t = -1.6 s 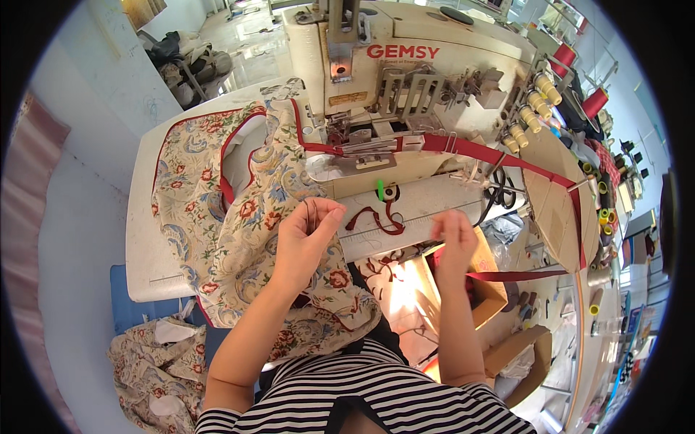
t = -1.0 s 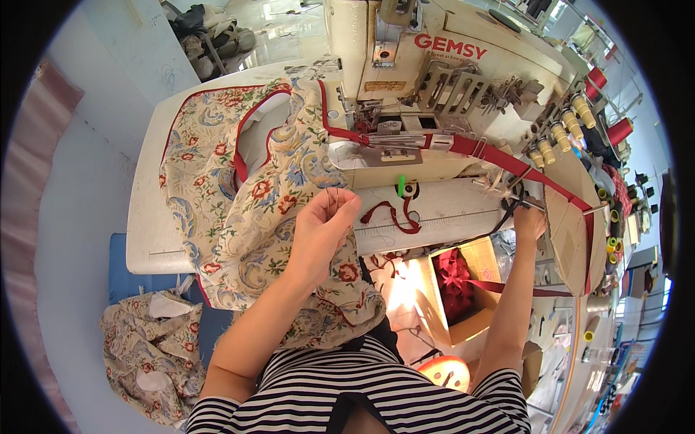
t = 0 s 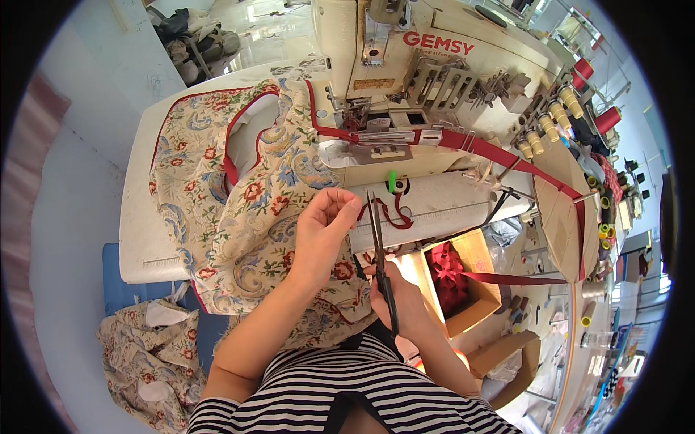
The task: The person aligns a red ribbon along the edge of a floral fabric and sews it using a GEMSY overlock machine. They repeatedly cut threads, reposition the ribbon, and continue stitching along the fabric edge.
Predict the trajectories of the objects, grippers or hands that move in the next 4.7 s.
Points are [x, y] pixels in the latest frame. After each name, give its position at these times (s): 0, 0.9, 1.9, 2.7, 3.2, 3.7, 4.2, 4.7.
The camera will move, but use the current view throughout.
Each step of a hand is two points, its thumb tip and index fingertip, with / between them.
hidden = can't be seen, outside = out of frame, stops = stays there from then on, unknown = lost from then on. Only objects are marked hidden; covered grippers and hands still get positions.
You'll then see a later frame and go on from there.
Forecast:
black scissors: [381, 266] [506, 226] [502, 188] stops
metal tweezers: hidden hidden [302, 225] [322, 209] [334, 200] [335, 197] [326, 186] hidden
left hand: [356, 202]/[353, 202] [346, 208]/[342, 211] [335, 213]/[337, 209] [321, 217]/[338, 203] [332, 207]/[333, 202] [333, 204]/[332, 205] [326, 188]/[324, 197] [328, 138]/[321, 146]
right hand: [372, 294]/[374, 273] [498, 234]/[510, 242] [348, 223]/[342, 200] [360, 202]/[360, 198] [358, 202]/[359, 200] [355, 203]/[357, 200] [388, 172]/[389, 165] [367, 144]/[376, 149]

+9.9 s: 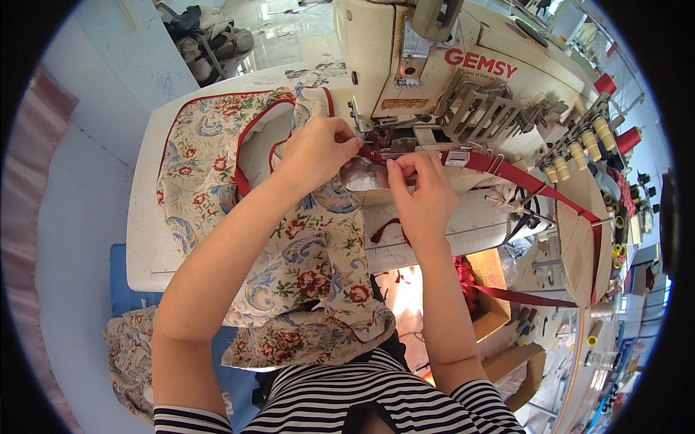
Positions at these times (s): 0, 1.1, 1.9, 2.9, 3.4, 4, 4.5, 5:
metal tweezers: hidden hidden [316, 248] [344, 237] [358, 229] [361, 227] [343, 202] [332, 174]
left hand: [357, 143]/[340, 149] [355, 150]/[352, 153] [315, 255]/[316, 251] [342, 243]/[342, 232] [355, 236]/[354, 230] [360, 233]/[358, 233] [342, 205]/[338, 215] [335, 175]/[327, 188]

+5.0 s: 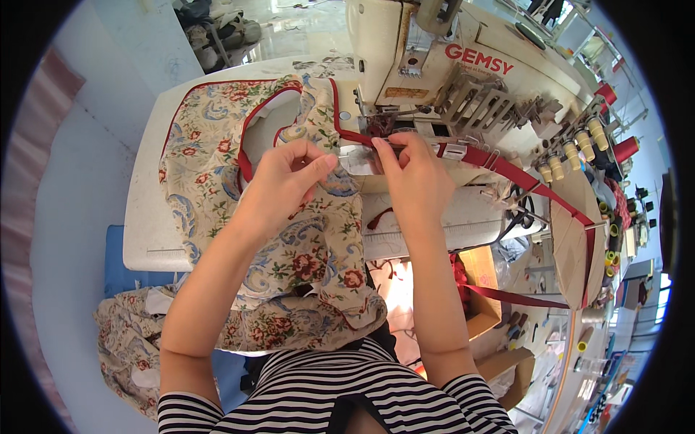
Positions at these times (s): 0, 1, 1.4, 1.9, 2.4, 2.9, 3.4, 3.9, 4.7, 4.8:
left hand: [338, 158]/[329, 171] [360, 135]/[351, 143] [360, 134]/[351, 144] [360, 134]/[351, 143] [360, 134]/[350, 142] [362, 134]/[349, 142] [362, 132]/[345, 141] stops
right hand: [383, 145]/[399, 149] [399, 154]/[409, 158] stops

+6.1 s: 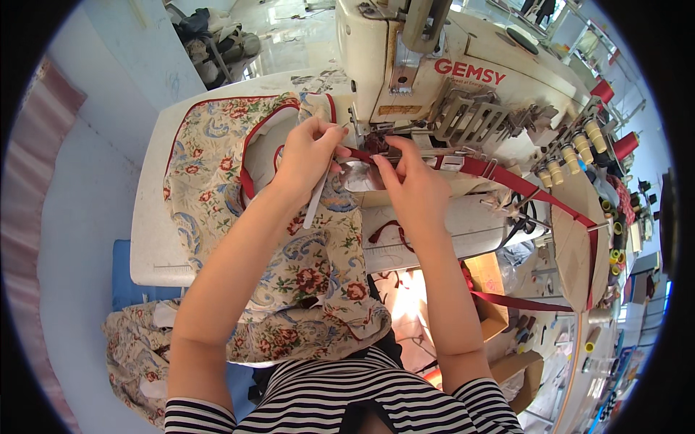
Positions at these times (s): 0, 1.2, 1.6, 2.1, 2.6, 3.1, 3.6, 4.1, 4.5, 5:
metal tweezers: [319, 190] [261, 175] [220, 186] [377, 259] [399, 242] [421, 224] [443, 206] stops
left hand: [341, 128]/[340, 136] [245, 127]/[254, 126] [197, 146]/[209, 141] [359, 267]/[361, 253] [351, 285]/[365, 279] [305, 283]/[319, 270] [347, 153]/[351, 140] [356, 156]/[355, 150] [344, 147]/[343, 141] [353, 157]/[351, 149]
right hand: [380, 161]/[392, 150] [372, 205]/[361, 177] [362, 251]/[349, 231] [393, 287]/[396, 262] [447, 212]/[447, 208] [422, 222]/[421, 216] [506, 202]/[507, 184] [405, 196]/[393, 167] [400, 192]/[393, 163] [400, 191]/[392, 161]

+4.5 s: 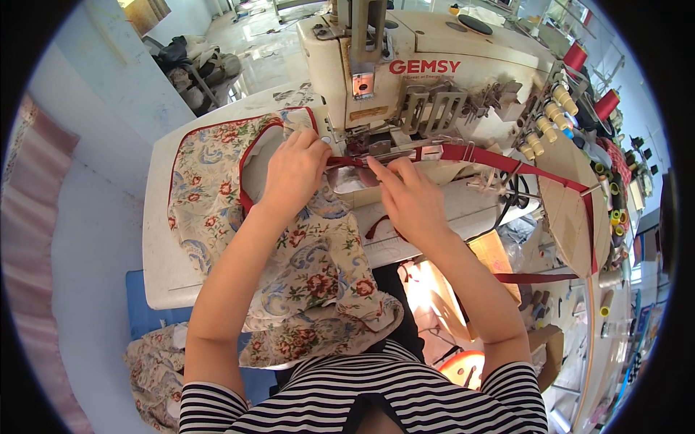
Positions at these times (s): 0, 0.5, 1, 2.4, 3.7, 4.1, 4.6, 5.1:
left hand: [328, 154]/[326, 149] [337, 163]/[333, 156] [340, 163]/[341, 160] [341, 165]/[339, 160] [346, 162]/[344, 159] [320, 165]/[321, 155] [337, 158]/[325, 158] [320, 154]/[317, 144]
right hand: [386, 188]/[375, 163] [386, 188]/[373, 161] [385, 186]/[368, 159] [492, 162]/[492, 142] [484, 157]/[492, 154] [481, 158]/[488, 156] [502, 163]/[508, 162] [510, 177]/[518, 182]

